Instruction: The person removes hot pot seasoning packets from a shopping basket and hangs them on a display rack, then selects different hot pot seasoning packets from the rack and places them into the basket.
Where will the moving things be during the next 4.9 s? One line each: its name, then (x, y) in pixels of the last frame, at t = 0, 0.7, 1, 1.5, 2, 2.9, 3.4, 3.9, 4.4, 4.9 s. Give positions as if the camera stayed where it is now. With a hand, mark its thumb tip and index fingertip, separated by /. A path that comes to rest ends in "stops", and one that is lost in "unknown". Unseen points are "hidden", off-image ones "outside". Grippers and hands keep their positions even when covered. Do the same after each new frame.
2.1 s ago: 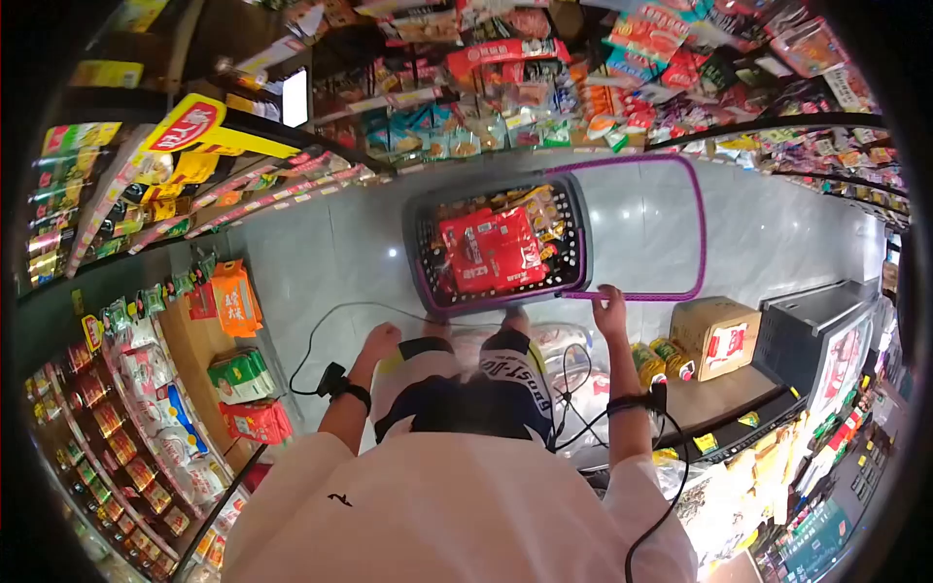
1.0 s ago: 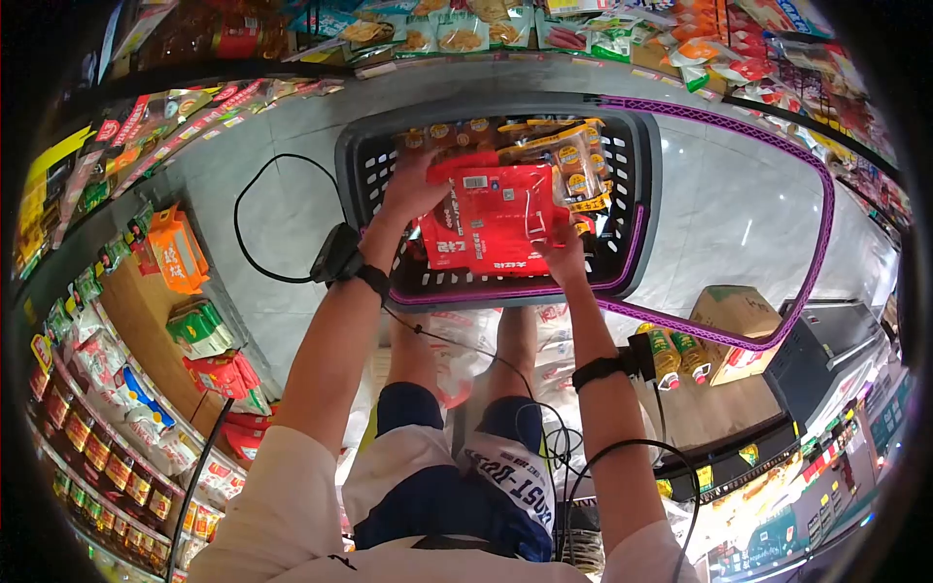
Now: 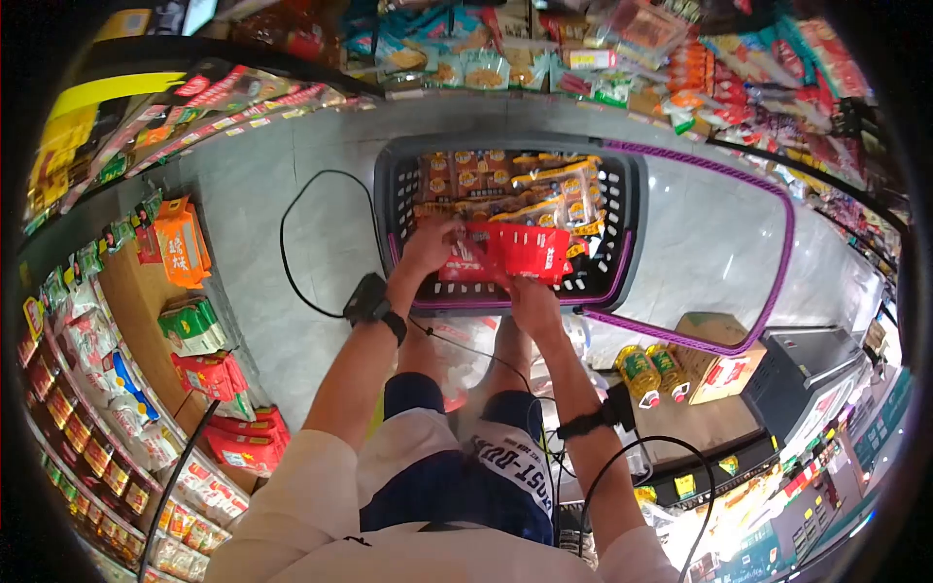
left hand: (454, 233)/(459, 223) outside unknown

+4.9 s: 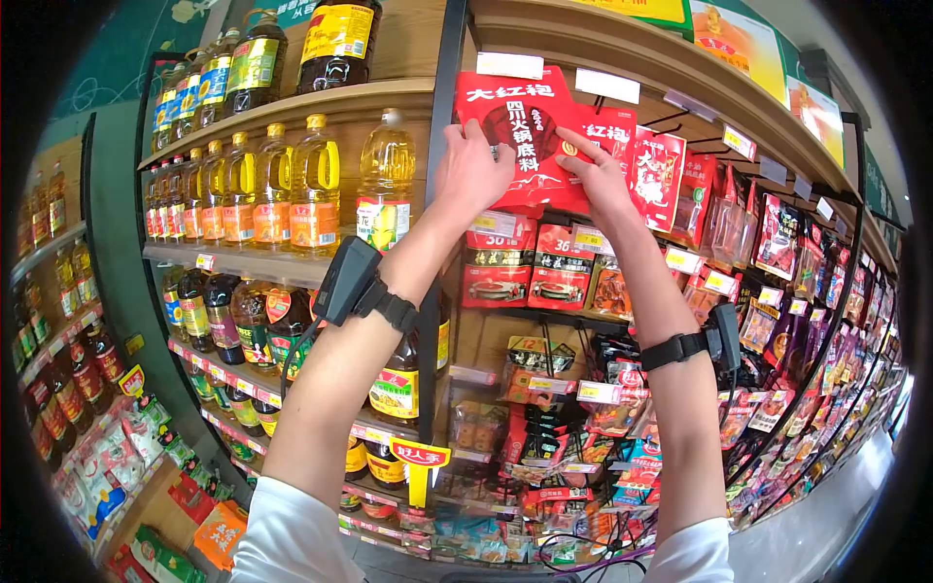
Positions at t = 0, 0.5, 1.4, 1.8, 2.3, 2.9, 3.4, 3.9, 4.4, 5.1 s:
red hot pot seasoning packet: (518, 137) (516, 136) (506, 151) (508, 154) (511, 150) (544, 236) stops
left hand: (506, 146)/(471, 125) (505, 142)/(473, 131) (494, 187)/(489, 168) (503, 209)/(494, 189) (505, 248)/(494, 214) (543, 373)/(541, 339) outside outside outside outside
right hand: (561, 159)/(557, 133) (565, 152)/(560, 133) (544, 169)/(545, 156) (514, 186)/(536, 164) (530, 198)/(531, 169) (551, 309)/(542, 293) outside outside outside outside

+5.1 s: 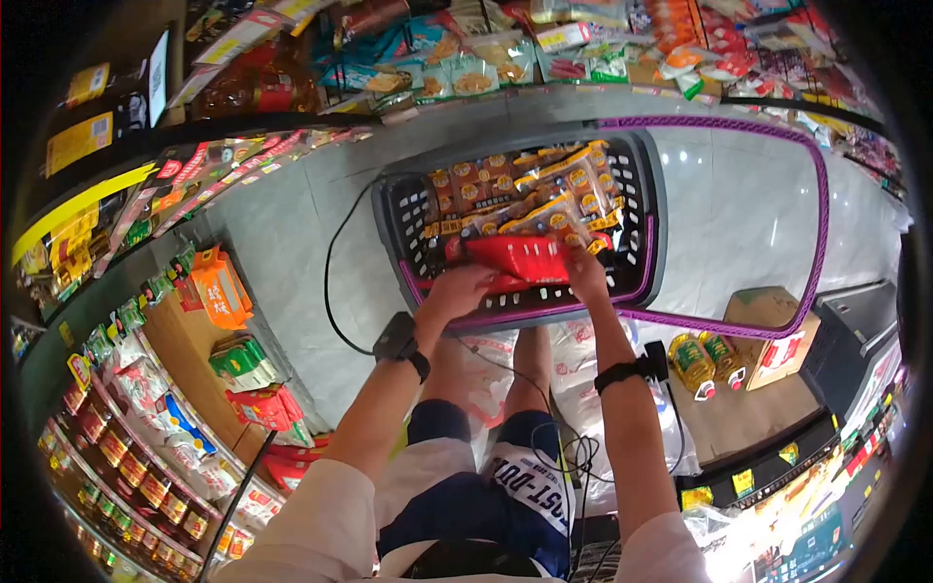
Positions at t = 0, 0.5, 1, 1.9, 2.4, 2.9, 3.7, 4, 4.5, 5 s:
red hot pot seasoning packet: (525, 258) (491, 315) (341, 498) hidden hidden hidden hidden hidden hidden hidden
red hot pot seasoning packet: (478, 271) (423, 350) (373, 362) outside outside hidden hidden (146, 560) (128, 569) (134, 546)
left hand: (488, 287)/(494, 271) (445, 370)/(454, 351) (335, 435)/(351, 431) unknown
right hand: (564, 257)/(570, 253) (496, 340)/(491, 314) (427, 550)/(388, 519) unknown

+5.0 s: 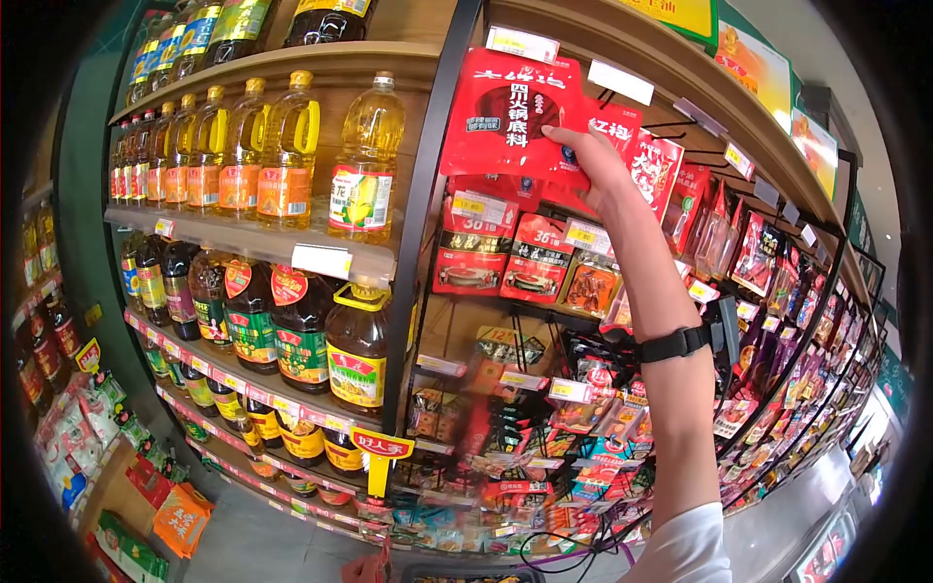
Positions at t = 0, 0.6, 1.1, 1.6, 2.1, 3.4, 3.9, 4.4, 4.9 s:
red hot pot seasoning packet: (518, 117) (522, 113) (530, 107) (525, 121) (504, 138) (597, 91) (597, 91) (597, 91) hidden
red hot pot seasoning packet: (383, 563) (387, 564) (383, 565) (380, 572) (365, 576) (424, 426) (525, 311) (537, 170) (516, 116)
left hand: (373, 558)/(383, 572) (377, 559)/(384, 573) (377, 560)/(383, 575) (376, 560)/(383, 577) (364, 564)/(372, 580) (287, 393)/(292, 412) (449, 373)/(424, 410) (470, 356)/(463, 349) (398, 434)/(388, 435)
right hand: (545, 127)/(558, 125) (554, 117)/(560, 113) (569, 102)/(567, 107) (553, 122)/(557, 128) (514, 153)/(521, 156) (551, 437)/(572, 363) (558, 346)/(520, 330) (572, 167)/(584, 146) (544, 109)/(554, 93)

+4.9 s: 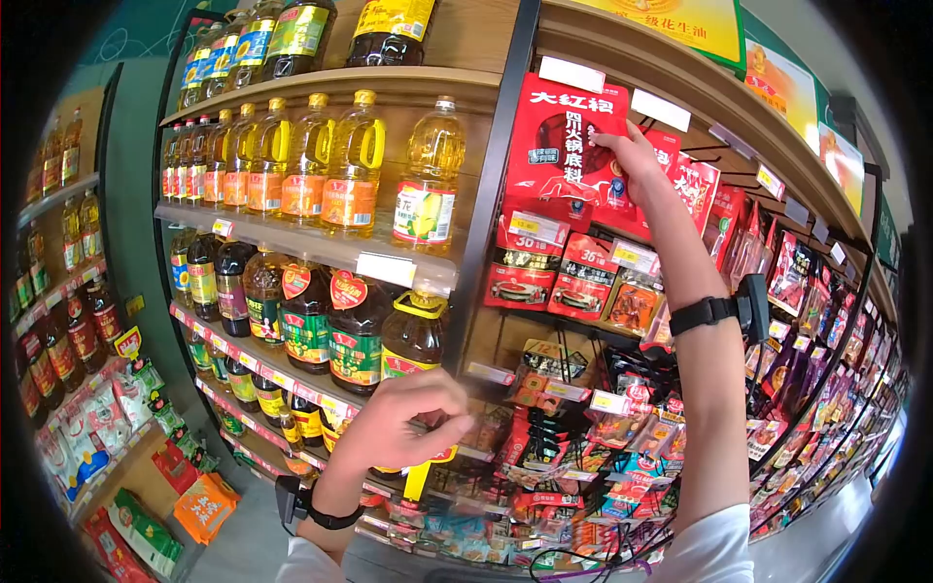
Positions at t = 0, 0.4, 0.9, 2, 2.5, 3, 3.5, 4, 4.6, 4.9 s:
left hand: (462, 422)/(454, 423) (461, 428)/(449, 426) (459, 441)/(446, 438) outside outside outside outside outside outside outside
right hand: (593, 137)/(601, 122) (591, 136)/(596, 119) (576, 152)/(590, 144) outside outside outside outside outside outside outside

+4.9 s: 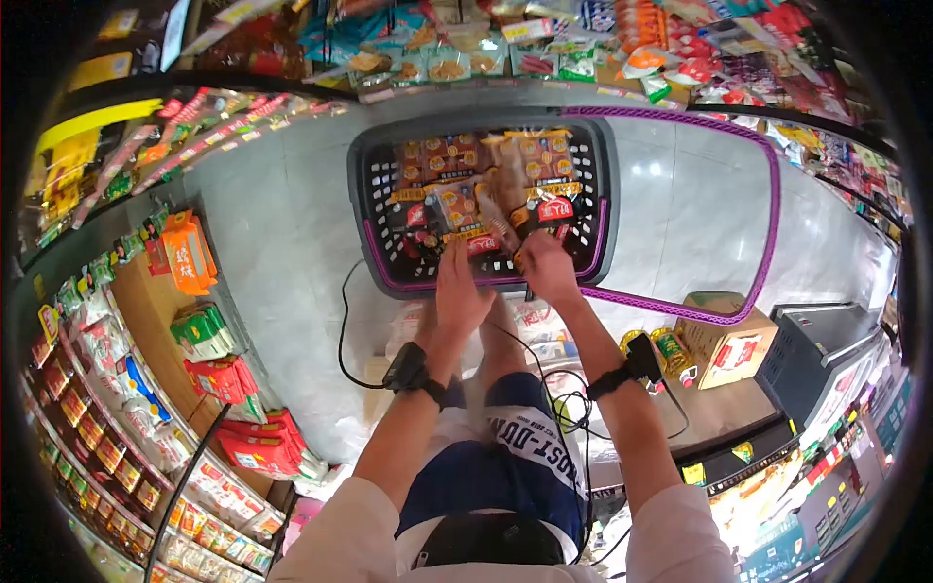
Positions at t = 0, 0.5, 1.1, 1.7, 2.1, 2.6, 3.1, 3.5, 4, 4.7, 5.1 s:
black and yellow seasoning packet: (499, 222) (467, 323) (489, 350) (821, 348) hidden hidden hidden hidden hidden hidden hidden
grey shopping basket with purple handles: (484, 201) (484, 201) (484, 201) (484, 188) (518, 201) (565, 218) (652, 215) (699, 232) (802, 298) stops
left hand: (490, 288)/(467, 244) (520, 413)/(533, 369) (456, 417)/(446, 372) unknown
right hand: (526, 256)/(526, 251) (512, 425)/(512, 420) (730, 355)/(732, 344) (750, 264)/(747, 260) (766, 256)/(756, 255) (798, 254)/(790, 262) (823, 271)/(818, 274) (827, 279)/(827, 277) unknown

